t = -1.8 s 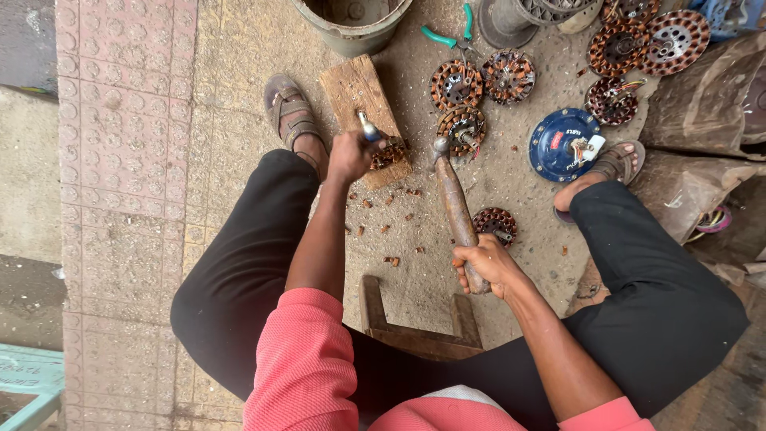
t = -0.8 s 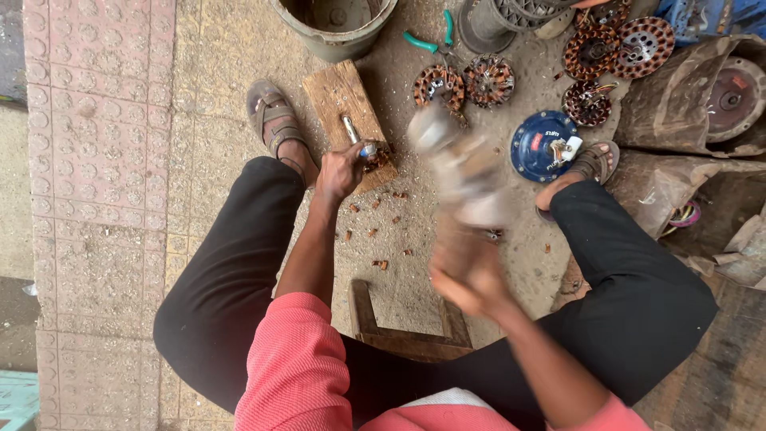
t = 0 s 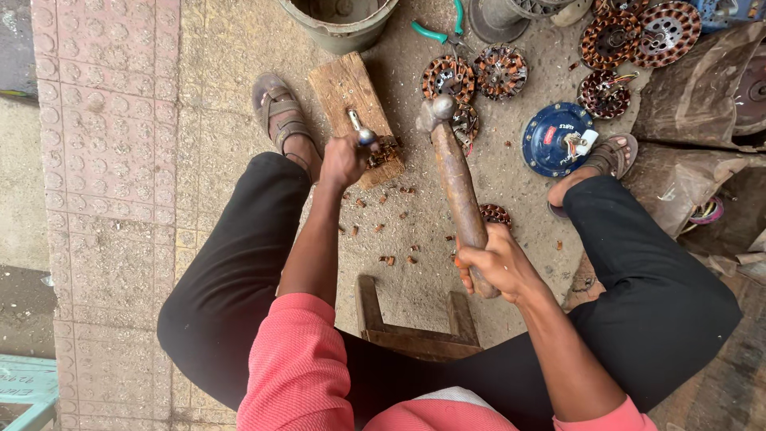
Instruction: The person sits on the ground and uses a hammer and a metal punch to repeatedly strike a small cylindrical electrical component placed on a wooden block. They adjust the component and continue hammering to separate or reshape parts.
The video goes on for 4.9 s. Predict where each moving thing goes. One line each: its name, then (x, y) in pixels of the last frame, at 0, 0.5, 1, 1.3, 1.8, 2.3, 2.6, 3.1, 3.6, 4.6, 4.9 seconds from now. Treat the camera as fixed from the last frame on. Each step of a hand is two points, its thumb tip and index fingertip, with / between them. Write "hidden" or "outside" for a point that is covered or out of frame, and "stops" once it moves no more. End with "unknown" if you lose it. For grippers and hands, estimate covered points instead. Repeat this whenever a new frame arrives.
ball-peen hammer with wooden handle: (457, 186) (418, 203) (421, 194) (414, 179) (433, 180) (412, 195) (452, 244) (435, 268) (424, 266) (417, 252) (448, 255)
blue-handled metal punch: (365, 142) (368, 159) (370, 151) (367, 143) (371, 153) (370, 148) (330, 113) (352, 122) (463, 149) (538, 67) (585, 34)
copper-wound fan stator with shaft: (381, 151) (370, 167) (366, 161) (365, 157) (372, 166) (369, 161) (371, 154) (366, 143) (486, 137) (497, 118) (497, 118)
dark copper-wound fan stator with shaft: (603, 93) (603, 93) (603, 93) (603, 93) (603, 93) (603, 93) (603, 93) (603, 93) (603, 93) (545, 103) (618, 74)
left hand: (370, 142)/(370, 135) (367, 159)/(372, 138) (378, 164)/(371, 148) (381, 162)/(370, 138) (379, 159)/(370, 146) (373, 158)/(367, 147) (344, 112)/(350, 107) (341, 136)/(340, 124) (448, 134)/(442, 128) (527, 86)/(521, 74) (575, 75)/(565, 62)
right hand: (463, 259)/(466, 256) (438, 256)/(447, 255) (433, 266)/(437, 261) (434, 254)/(439, 247) (432, 253)/(435, 250) (420, 253)/(426, 250) (456, 302)/(460, 301) (422, 293)/(423, 298) (407, 288)/(407, 297) (446, 261)/(445, 269) (449, 260)/(448, 268)

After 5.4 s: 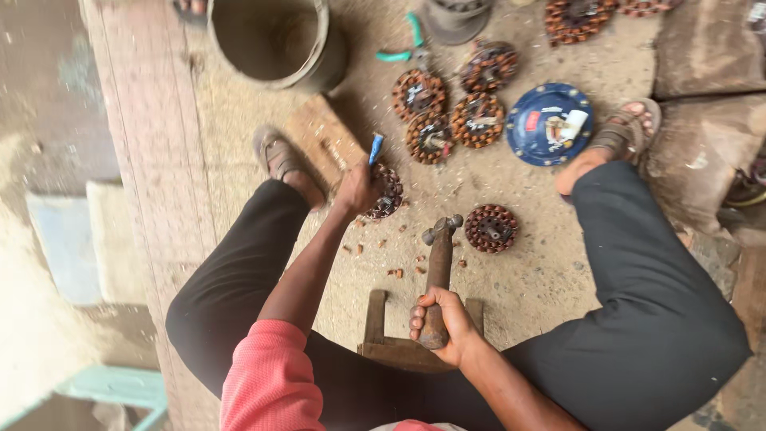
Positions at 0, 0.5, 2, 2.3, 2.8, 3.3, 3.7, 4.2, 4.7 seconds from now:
ball-peen hammer with wooden handle: (438, 275) (432, 288) (432, 188) (441, 190) (403, 199) (460, 202) (459, 286) (455, 281) (444, 290)
blue-handled metal punch: (373, 153) (299, 144) (343, 138) (365, 146) (362, 149) (367, 152) (359, 160) (353, 180) (345, 183)
dark copper-wound fan stator with shaft: (381, 190) (359, 187) (335, 156) (359, 173) (345, 170) (352, 174) (361, 182) (370, 197) (368, 192)
wooden block: (332, 146) (332, 146) (332, 146) (332, 146) (338, 166) (347, 162) stops
left hand: (381, 175)/(375, 170) (321, 153)/(310, 160) (330, 153)/(329, 149) (349, 169)/(345, 152) (342, 164)/(340, 153) (350, 171)/(350, 160) (365, 173)/(352, 173) (358, 183)/(355, 176) (350, 180)/(348, 175)
right hand: (424, 298)/(425, 304) (428, 311)/(425, 319) (464, 207)/(439, 177) (455, 224)/(459, 193) (437, 195)/(408, 190) (485, 230)/(470, 191) (468, 307)/(467, 309) (443, 295)/(442, 297) (445, 322)/(447, 326)

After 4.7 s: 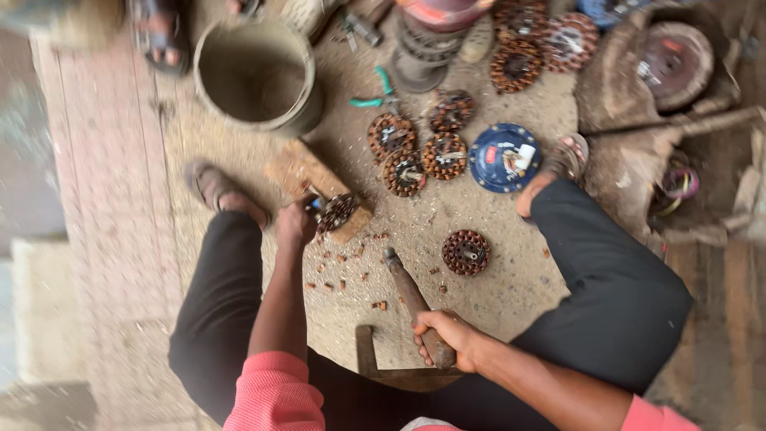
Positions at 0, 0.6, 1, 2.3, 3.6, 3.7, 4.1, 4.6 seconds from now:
ball-peen hammer with wooden handle: (413, 299) (430, 292) (430, 285) (384, 251) (404, 265) (424, 284) (409, 286) (396, 235)
blue-handled metal punch: (314, 206) (314, 196) (320, 194) (332, 190) (327, 190) (321, 187) (334, 189) (348, 205)
left hand: (318, 203)/(316, 199) (320, 196)/(324, 197) (328, 193)/(330, 195) (338, 192)/(337, 199) (334, 196)/(336, 202) (332, 194)/(334, 196) (335, 197)/(336, 200) (345, 209)/(343, 199)
right hand: (416, 329)/(418, 334) (430, 318)/(431, 320) (429, 299)/(425, 302) (380, 268)/(383, 271) (422, 313)/(424, 306) (431, 320)/(436, 321) (413, 319)/(419, 321) (378, 299)/(387, 302)

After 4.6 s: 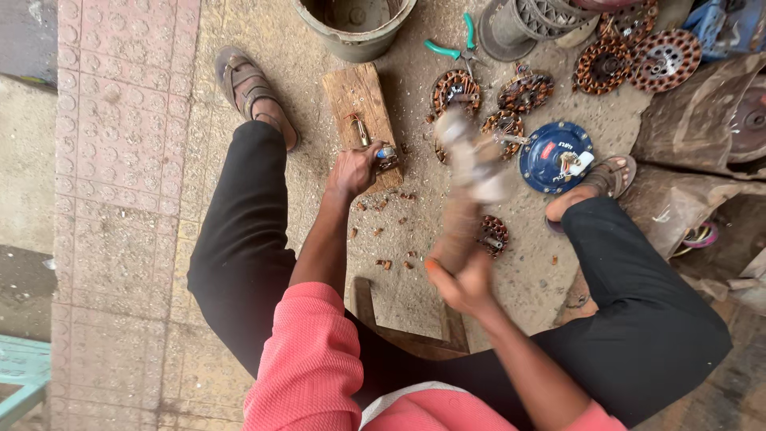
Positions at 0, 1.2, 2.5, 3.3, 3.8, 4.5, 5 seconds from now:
ball-peen hammer with wooden handle: (464, 204) (446, 227) (444, 237) (442, 198) (503, 218) (444, 215) (409, 195)
blue-handled metal punch: (383, 154) (376, 139) (357, 130) (389, 155) (392, 156) (379, 155) (376, 153)
left hand: (379, 157)/(379, 147) (381, 149)/(386, 150) (369, 144)/(362, 147) (384, 159)/(385, 144) (392, 169)/(389, 155) (380, 160)/(377, 149) (380, 154)/(369, 163)
right hand: (427, 262)/(436, 268) (443, 269)/(445, 271) (443, 282)/(446, 283) (429, 266)/(435, 264) (430, 253)/(442, 235) (450, 275)/(449, 268) (418, 249)/(422, 243)

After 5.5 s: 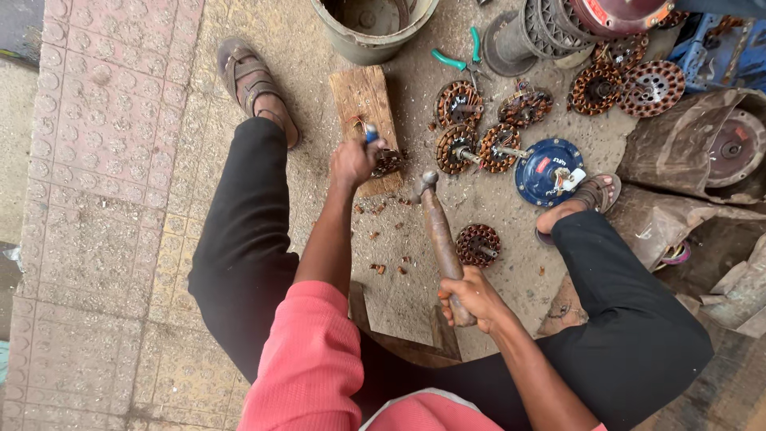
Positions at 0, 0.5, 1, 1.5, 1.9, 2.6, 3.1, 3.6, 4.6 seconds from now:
ball-peen hammer with wooden handle: (443, 243) (429, 246) (425, 246) (422, 243) (422, 244) (423, 244) (422, 245) (422, 246) (446, 220)
blue-handled metal punch: (370, 136) (338, 120) (361, 136) (369, 126) (370, 126) (377, 142) (381, 137) (381, 138) (384, 164)
left hand: (377, 143)/(368, 150) (363, 137)/(356, 131) (357, 159)/(354, 152) (369, 133)/(368, 130) (376, 129)/(365, 138) (380, 146)/(382, 140) (388, 147)/(378, 151) (387, 146)/(379, 152) (389, 163)/(389, 141)
right hand: (441, 286)/(445, 287) (428, 287)/(430, 291) (424, 285)/(428, 289) (420, 280)/(422, 286) (417, 280)/(420, 286) (419, 280)/(424, 286) (418, 277)/(422, 283) (416, 279)/(420, 285) (439, 267)/(446, 275)

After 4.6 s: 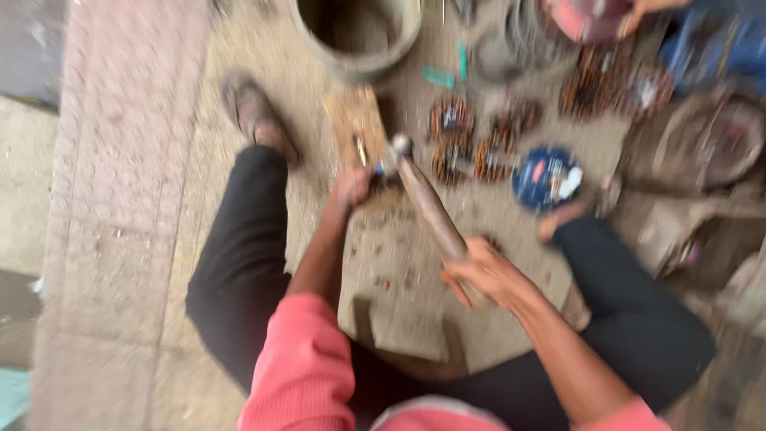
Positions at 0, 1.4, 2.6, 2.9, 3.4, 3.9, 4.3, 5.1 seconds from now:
ball-peen hammer with wooden handle: (434, 215) (472, 200) (424, 196) (435, 205) (428, 254) (420, 258) (424, 252) (420, 252)
blue-handled metal punch: (381, 170) (375, 165) (370, 154) (366, 153) (361, 140) (360, 151) (367, 148) (363, 144)
left hand: (384, 168)/(383, 148) (373, 165)/(376, 154) (364, 166)/(365, 154) (370, 162)/(367, 164) (371, 140)/(377, 141) (352, 171)/(349, 165) (366, 150)/(367, 152) (363, 162)/(351, 155)
right hand: (430, 261)/(437, 269) (473, 289)/(472, 282) (418, 262)/(420, 252) (433, 257)/(433, 252) (429, 294)/(432, 296) (419, 296)/(424, 297) (422, 291)/(424, 292) (420, 288)/(423, 294)

